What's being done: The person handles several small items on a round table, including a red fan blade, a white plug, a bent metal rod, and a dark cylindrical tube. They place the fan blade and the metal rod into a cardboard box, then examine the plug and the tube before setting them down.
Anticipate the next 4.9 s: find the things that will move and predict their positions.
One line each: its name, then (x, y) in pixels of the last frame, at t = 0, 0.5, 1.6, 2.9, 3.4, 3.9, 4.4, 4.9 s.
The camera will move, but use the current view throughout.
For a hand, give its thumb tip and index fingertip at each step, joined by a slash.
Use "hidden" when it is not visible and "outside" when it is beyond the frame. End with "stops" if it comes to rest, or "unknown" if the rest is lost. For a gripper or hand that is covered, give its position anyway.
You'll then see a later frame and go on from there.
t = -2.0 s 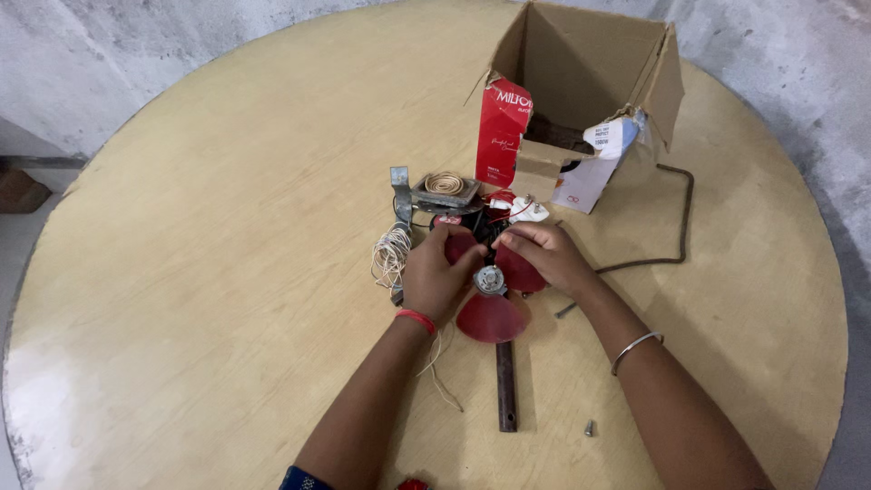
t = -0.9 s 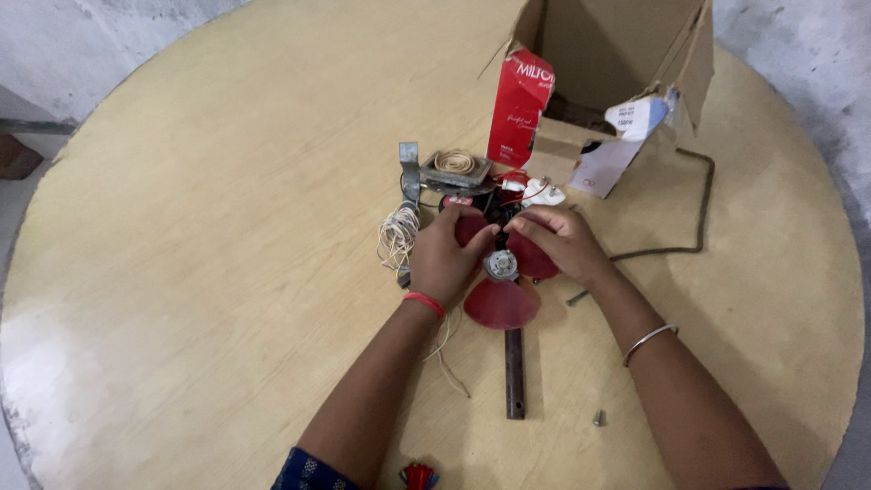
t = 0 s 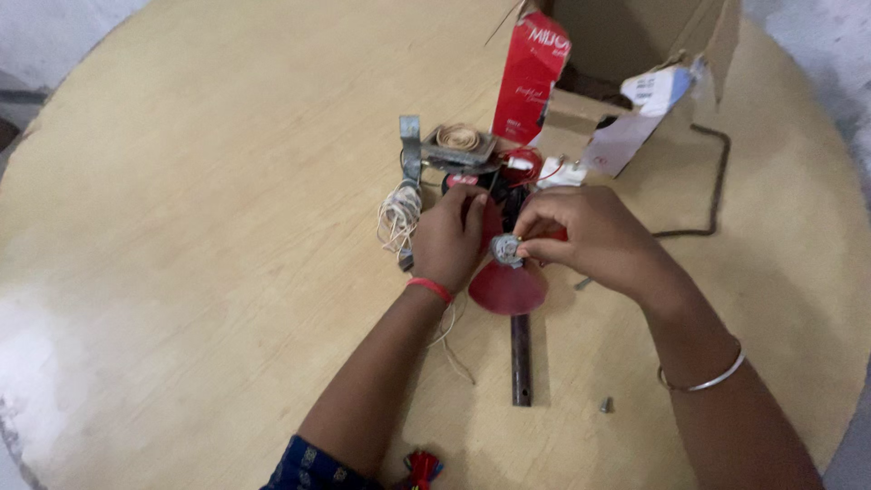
right hand: (523, 253)/(523, 240) (512, 250)/(525, 233) (500, 250)/(499, 219) (504, 247)/(508, 228) (518, 227)/(515, 228) (510, 241)/(499, 225) (503, 241)/(508, 223) (511, 230)/(516, 206)

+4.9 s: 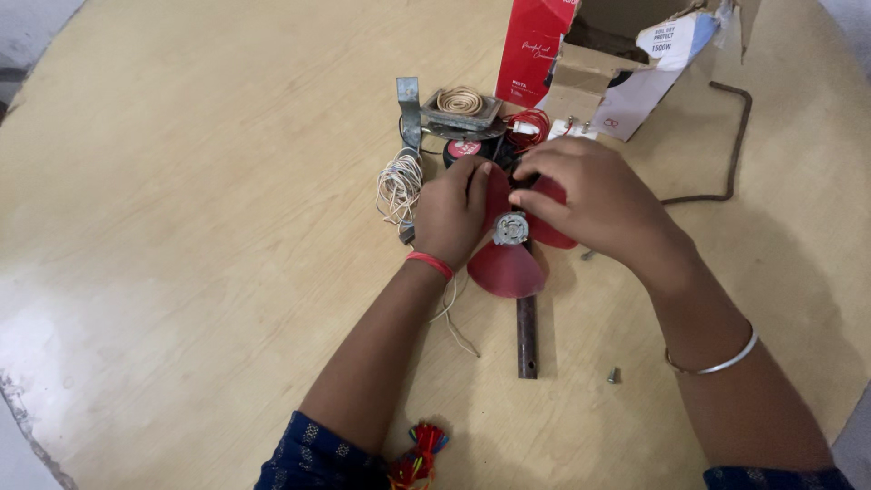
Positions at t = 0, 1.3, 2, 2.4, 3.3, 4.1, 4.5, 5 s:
red three-blade fan with small motor: (510, 229) (522, 153) (523, 148) (525, 197) (516, 194) stops
left hand: (488, 166)/(489, 165) (528, 192)/(500, 138) (499, 166)/(497, 158) (499, 172)/(475, 139) (500, 174)/(485, 145) (482, 158)/(484, 140) (498, 202)/(489, 139) (487, 198)/(488, 144)
right hand: (513, 197)/(519, 170) (580, 122)/(585, 123) (578, 116)/(554, 137) (570, 120)/(561, 143) (552, 134)/(543, 152) (535, 158)/(535, 153) stops

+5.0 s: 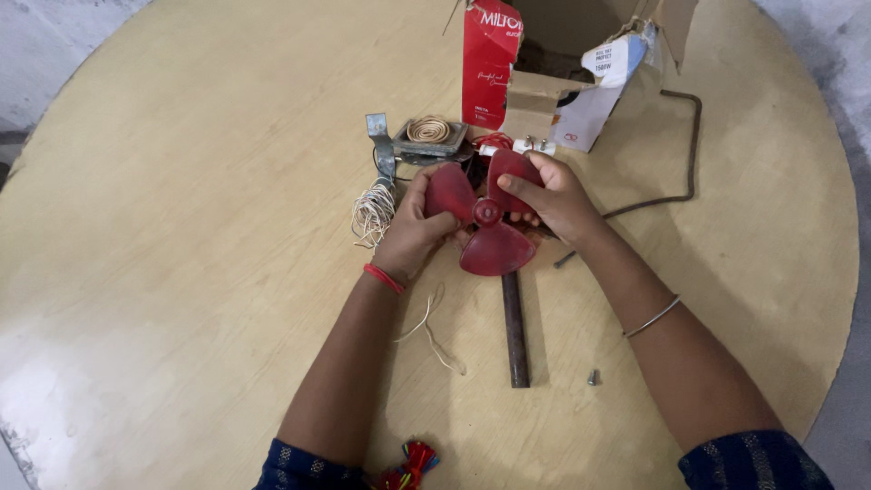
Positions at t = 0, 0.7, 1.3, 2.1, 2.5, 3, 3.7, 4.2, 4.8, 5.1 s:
left hand: (457, 219)/(454, 168) (457, 218)/(451, 173) (451, 218)/(452, 175) (451, 215)/(451, 178) (459, 216)/(450, 177) (461, 217)/(456, 174) (463, 217)/(451, 174) (456, 218)/(452, 177) (464, 239)/(458, 168) (466, 206)/(458, 172)

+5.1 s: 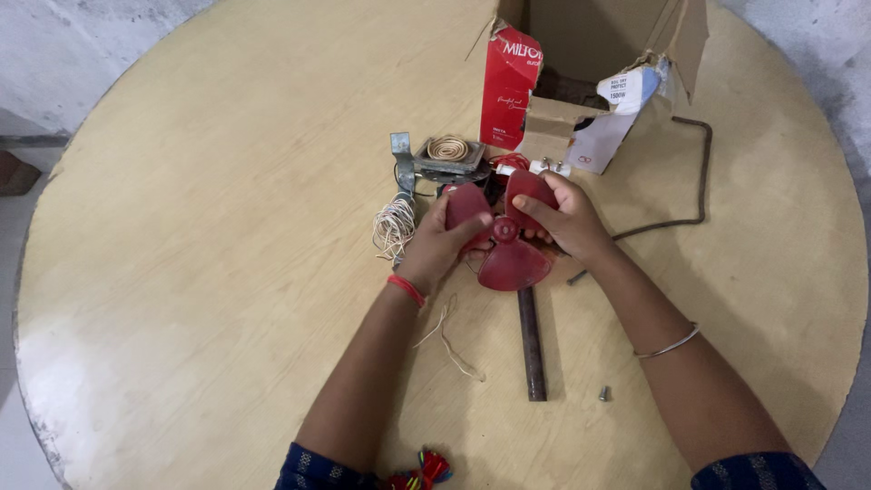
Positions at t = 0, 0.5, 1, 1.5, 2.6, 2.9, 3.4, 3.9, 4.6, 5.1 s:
left hand: (486, 219)/(478, 187) (478, 229)/(473, 189) (482, 229)/(469, 190) (487, 231)/(463, 187) (465, 195)/(466, 184) (480, 201)/(467, 198) (479, 195)/(473, 189) (467, 191)/(468, 193) (474, 198)/(472, 189) (463, 199)/(466, 186)

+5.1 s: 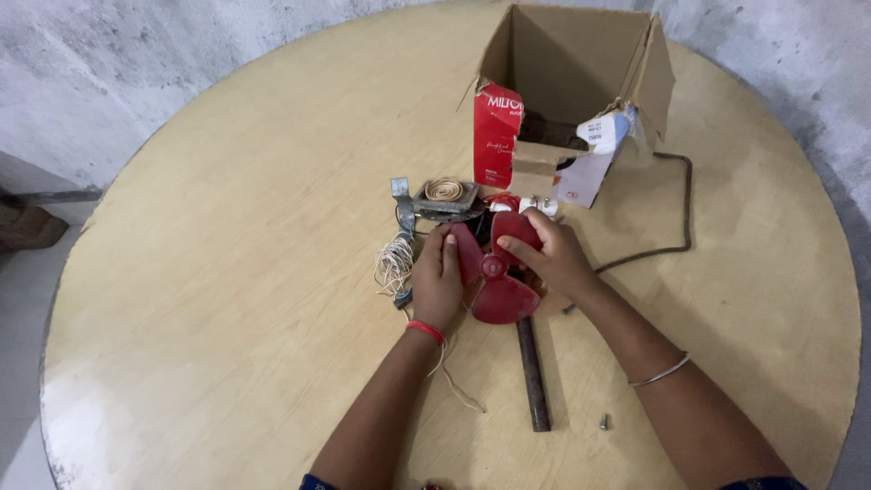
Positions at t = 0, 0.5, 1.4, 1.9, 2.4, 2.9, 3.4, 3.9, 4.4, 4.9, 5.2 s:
red three-blade fan with small motor: (493, 267) (495, 249) (480, 235) (489, 235) (489, 235) (494, 242) (494, 243) (494, 244) (491, 242) (487, 242) (492, 226)
left hand: (452, 237)/(455, 225) (445, 245)/(440, 222) (498, 265)/(474, 237) (501, 268)/(478, 236) (506, 268)/(481, 229) (509, 274)/(489, 242) (508, 276)/(490, 243) (498, 256)/(495, 243) (514, 274)/(489, 238) (484, 252)/(481, 239) (474, 237)/(477, 232)
right hand: (501, 240)/(514, 232) (535, 209)/(518, 212) (501, 248)/(516, 196) (506, 240)/(523, 186) (506, 239)/(535, 187) (514, 233)/(533, 201) (513, 236)/(536, 203) (514, 223)/(534, 211) (512, 223)/(529, 207) (527, 240)/(525, 210) (541, 223)/(536, 190)

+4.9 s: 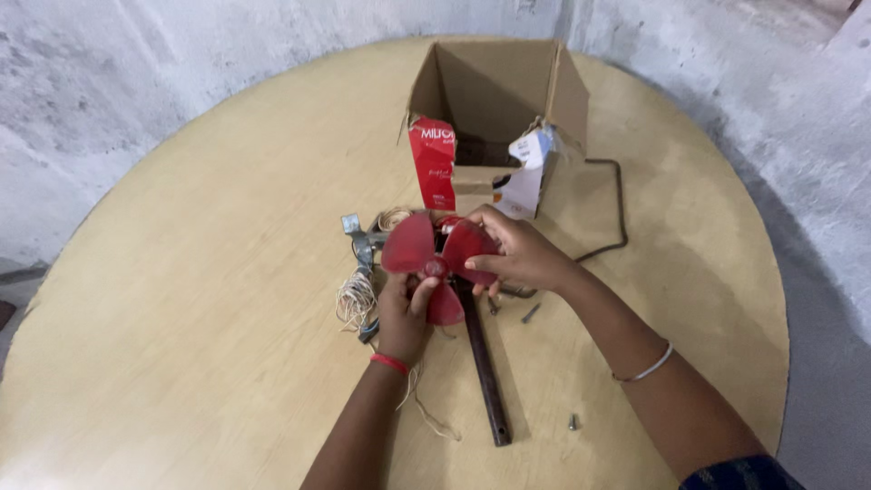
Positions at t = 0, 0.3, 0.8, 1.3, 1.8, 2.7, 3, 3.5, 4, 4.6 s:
red three-blade fan with small motor: (435, 268) (436, 252) (485, 113) (465, 108) (468, 130) (470, 150) stops
white plug adapter with red wire: hidden hidden (490, 233) (490, 233) (490, 233) (490, 233) (490, 233) (478, 237) (474, 244) (471, 244)
left hand: (434, 278)/(431, 266) (423, 265)/(426, 260) (468, 187)/(446, 139) (493, 181)/(466, 166) (492, 182)/(464, 159) (473, 199)/(467, 160) (464, 253)/(456, 231) (466, 260)/(458, 248) (424, 247)/(427, 240) (448, 261)/(445, 235)
right hand: (469, 262)/(465, 234) (478, 244)/(469, 214) (510, 117)/(520, 79) (474, 127)/(462, 98) (461, 158)/(463, 116) (497, 198)/(487, 184) (491, 230)/(493, 210) (484, 249)/(494, 215) (479, 258)/(489, 220) (482, 248)/(485, 211)

